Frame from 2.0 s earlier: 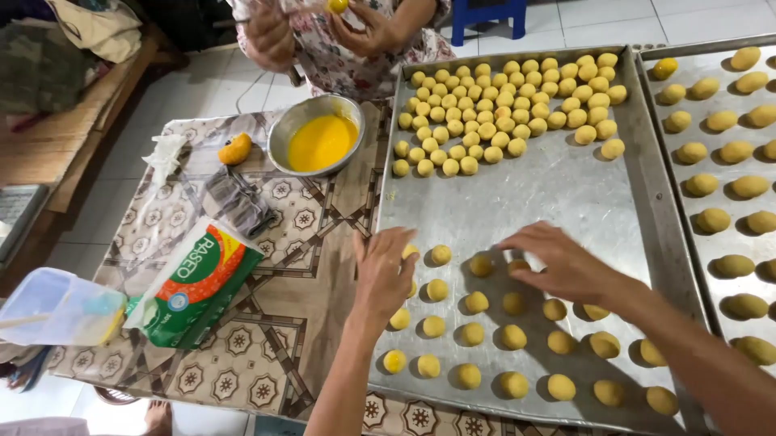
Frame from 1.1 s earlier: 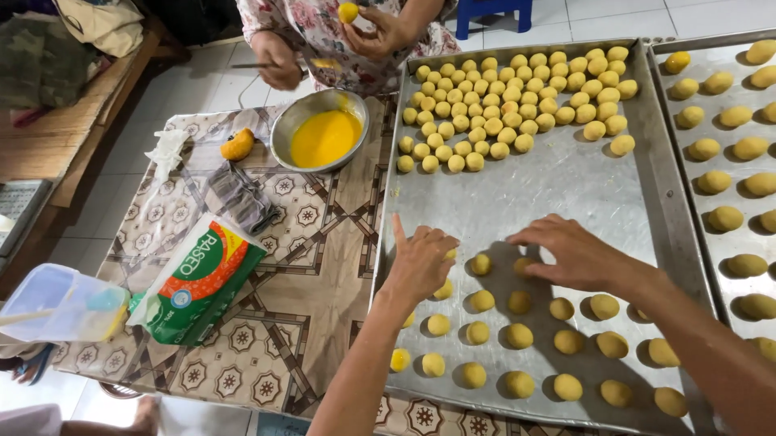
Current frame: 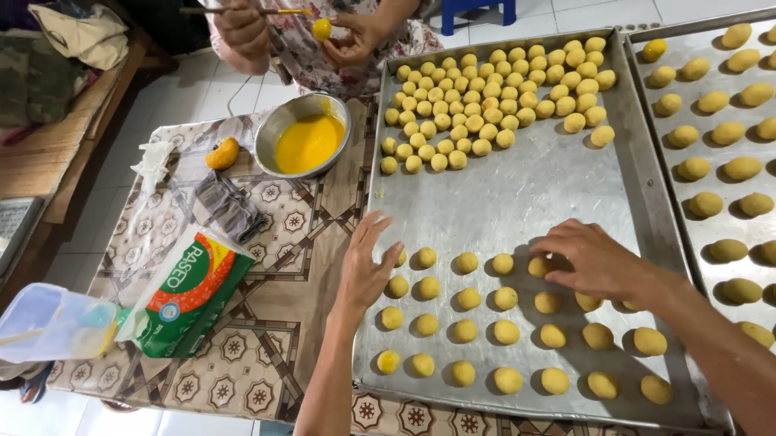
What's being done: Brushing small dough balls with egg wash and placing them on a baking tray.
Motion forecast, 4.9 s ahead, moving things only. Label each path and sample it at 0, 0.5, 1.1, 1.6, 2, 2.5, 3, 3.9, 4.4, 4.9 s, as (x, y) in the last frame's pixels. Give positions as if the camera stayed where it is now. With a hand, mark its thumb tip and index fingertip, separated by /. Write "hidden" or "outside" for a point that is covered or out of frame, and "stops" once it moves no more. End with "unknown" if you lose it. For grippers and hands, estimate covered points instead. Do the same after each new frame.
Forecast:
yellow dough ball: (601, 136) (601, 136) (601, 137) (615, 243) (615, 256) stops
right hand: (547, 282)/(530, 256) (586, 278)/(577, 262) (595, 146)/(620, 136) (618, 263)/(611, 241) (624, 273)/(608, 247) (657, 314)/(649, 263) (654, 365)/(681, 329) (641, 353)/(681, 330) (639, 352)/(682, 326) (636, 348)/(678, 323)

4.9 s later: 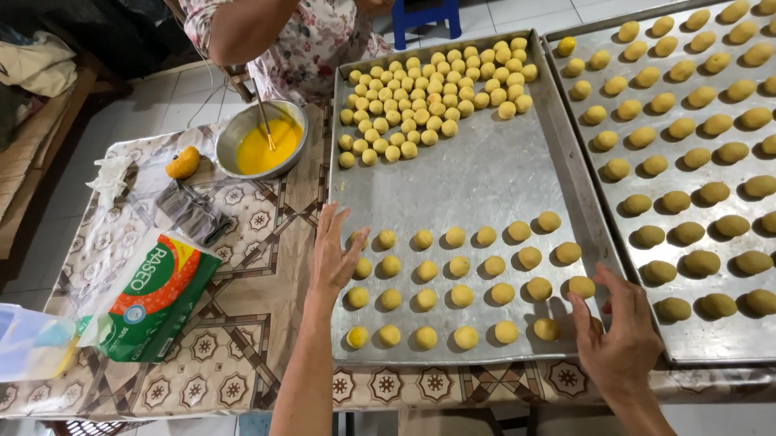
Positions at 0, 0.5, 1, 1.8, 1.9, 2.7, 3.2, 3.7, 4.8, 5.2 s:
metal bowl of egg wash: (262, 138) (262, 138) (262, 138) (262, 138) (262, 138) (262, 138) (262, 138) (266, 142) (338, 143) (453, 157)
thin wooden-handled brush: (263, 114) (263, 114) (263, 114) (263, 114) (263, 114) (263, 114) (263, 114) (263, 114) (298, 133) (405, 149)
left hand: (364, 231)/(351, 210) (365, 231)/(350, 211) (364, 230)/(350, 209) (363, 230)/(350, 210) (364, 230)/(351, 210) (277, 196)/(273, 195) (349, 207)/(330, 196) (336, 207)/(324, 194) (344, 223)/(337, 211) (335, 212)/(333, 211)
right hand: (572, 296)/(602, 268) (571, 296)/(600, 269) (570, 295)/(595, 268) (568, 294)/(592, 267) (569, 294)/(593, 267) (572, 296)/(579, 269) (305, 150)/(316, 153) (295, 146)/(313, 145) (391, 142)/(396, 146) (511, 157)/(514, 166)

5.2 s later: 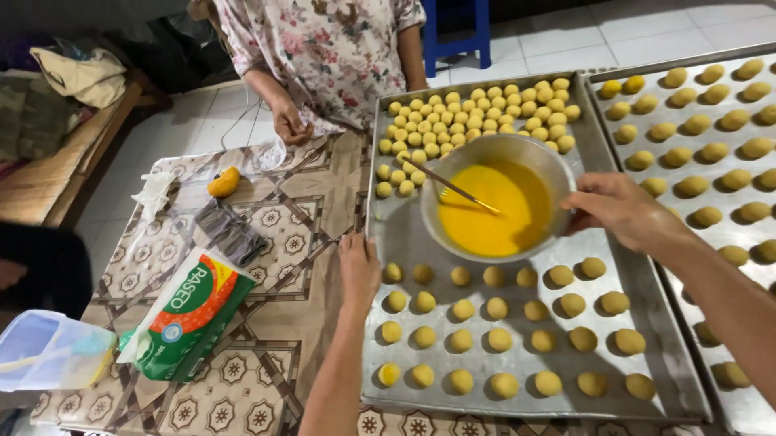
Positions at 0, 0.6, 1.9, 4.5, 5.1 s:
metal bowl of egg wash: (498, 197) (551, 209) (547, 208) (514, 248) (515, 249)
thin wooden-handled brush: (449, 185) (515, 200) (474, 231) stops
metal baking tray: (509, 248) (509, 248) (497, 248) (464, 285) (464, 285)
left hand: (371, 241)/(368, 240) (512, 427)/(494, 385) (400, 405)/(396, 413) (325, 405)/(307, 396) (318, 383)/(310, 376)
right hand: (560, 201)/(562, 210) (606, 218)/(619, 223) (648, 278)/(656, 285) (577, 264)/(580, 266) (606, 263)/(601, 252)

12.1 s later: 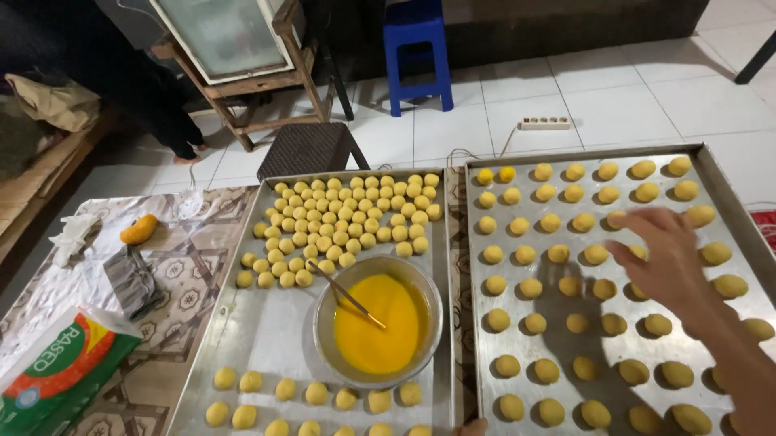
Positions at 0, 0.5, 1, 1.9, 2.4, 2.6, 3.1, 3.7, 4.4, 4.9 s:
thin wooden-handled brush: (347, 296) (347, 296) (347, 296) (347, 296) (329, 282) (377, 297) (457, 304) (456, 319) (487, 292) (486, 310)
yellow dough ball: (542, 172) (540, 166) (457, 201) (319, 409) (328, 405) (328, 404) (344, 399) (359, 377) (361, 368) (364, 359)
right hand: (608, 247)/(613, 220) (530, 171)/(555, 164) (463, 213)/(473, 205) (435, 340)/(445, 327) (328, 287)/(336, 284) (353, 279)/(362, 283) (464, 306)/(462, 301) (462, 321)/(462, 317) (512, 284)/(496, 282) (520, 305)/(503, 306)

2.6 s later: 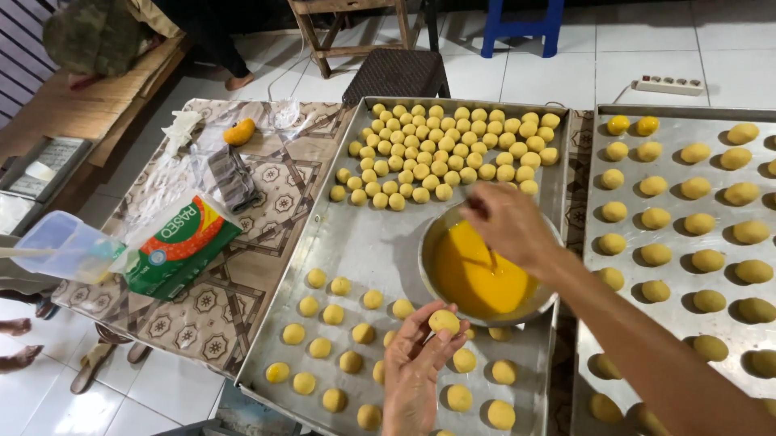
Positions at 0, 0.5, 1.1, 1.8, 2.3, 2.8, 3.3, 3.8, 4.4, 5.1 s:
thin wooden-handled brush: (484, 236) (585, 257) (586, 272) (627, 250) (618, 269) (628, 293) (617, 304) (644, 295) (656, 299) (661, 310)
yellow dough ball: (444, 323) (462, 322) (475, 306) (484, 296) (484, 290) (495, 287) (497, 280) (502, 280) (508, 280) (513, 285)
left hand: (447, 329)/(443, 305) (464, 324)/(460, 298) (477, 309)/(471, 284) (483, 298)/(482, 273) (485, 292)/(478, 268) (495, 289)/(488, 264) (496, 284)/(489, 260) (497, 284)/(494, 260) (500, 285)/(498, 262) (503, 295)/(501, 265)
right hand: (462, 213)/(470, 218) (598, 260)/(593, 255) (599, 274)/(594, 270) (669, 245)/(643, 241) (670, 270)/(646, 269) (676, 311)/(655, 299) (662, 326)/(645, 305) (680, 312)/(661, 296) (705, 319)/(681, 306) (712, 328)/(687, 312)

